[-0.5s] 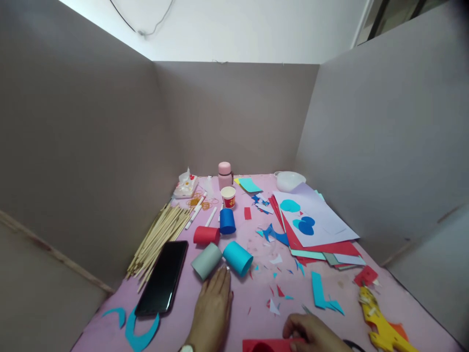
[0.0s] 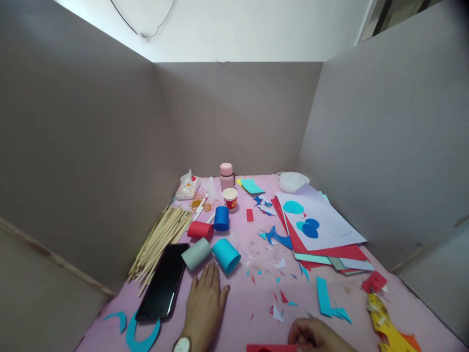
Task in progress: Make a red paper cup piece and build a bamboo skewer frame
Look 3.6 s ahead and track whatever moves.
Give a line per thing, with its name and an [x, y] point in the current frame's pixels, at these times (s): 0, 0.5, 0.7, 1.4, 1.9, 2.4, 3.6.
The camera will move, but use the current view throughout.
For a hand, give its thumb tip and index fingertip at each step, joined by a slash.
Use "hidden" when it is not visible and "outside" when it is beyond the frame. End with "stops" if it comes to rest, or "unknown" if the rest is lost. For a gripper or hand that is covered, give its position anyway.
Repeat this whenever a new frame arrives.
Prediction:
red paper strip with red cup: [271, 348] [272, 345] outside outside [278, 298] [253, 244] [254, 239]
left hand: [223, 285]/[218, 266] [220, 309]/[223, 289] [223, 344]/[229, 322] [242, 343]/[250, 351] [252, 265]/[250, 274] [234, 217]/[232, 215] [172, 273]/[174, 264]
right hand: outside [294, 350]/[293, 347] [300, 349]/[295, 344] outside [286, 291]/[283, 286] [265, 241]/[263, 240] [275, 310]/[268, 293]

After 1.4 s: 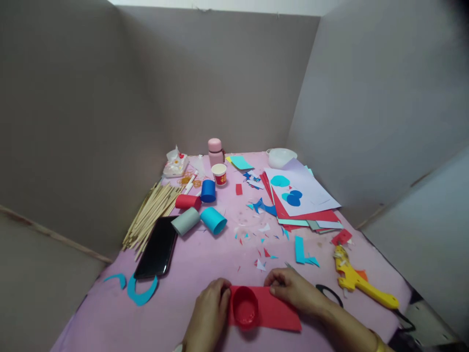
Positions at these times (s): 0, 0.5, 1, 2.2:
red paper strip with red cup: [262, 308] [258, 253] [239, 214] [239, 210]
left hand: [228, 288]/[234, 293] [237, 230]/[235, 237] [220, 190]/[219, 189] [162, 241]/[163, 234]
right hand: [274, 295]/[266, 293] [266, 248]/[264, 245] [250, 211]/[249, 211] [257, 264]/[251, 252]

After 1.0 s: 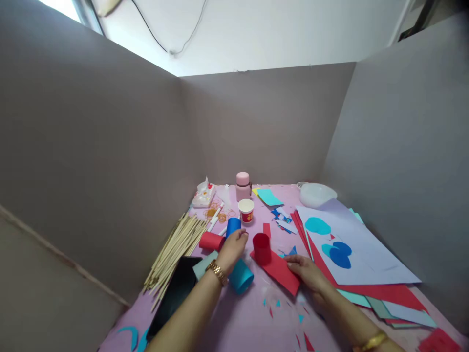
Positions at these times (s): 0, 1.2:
left hand: [252, 233]/[250, 229] [187, 289]/[189, 278]
right hand: [287, 264]/[284, 261] outside/[290, 329]

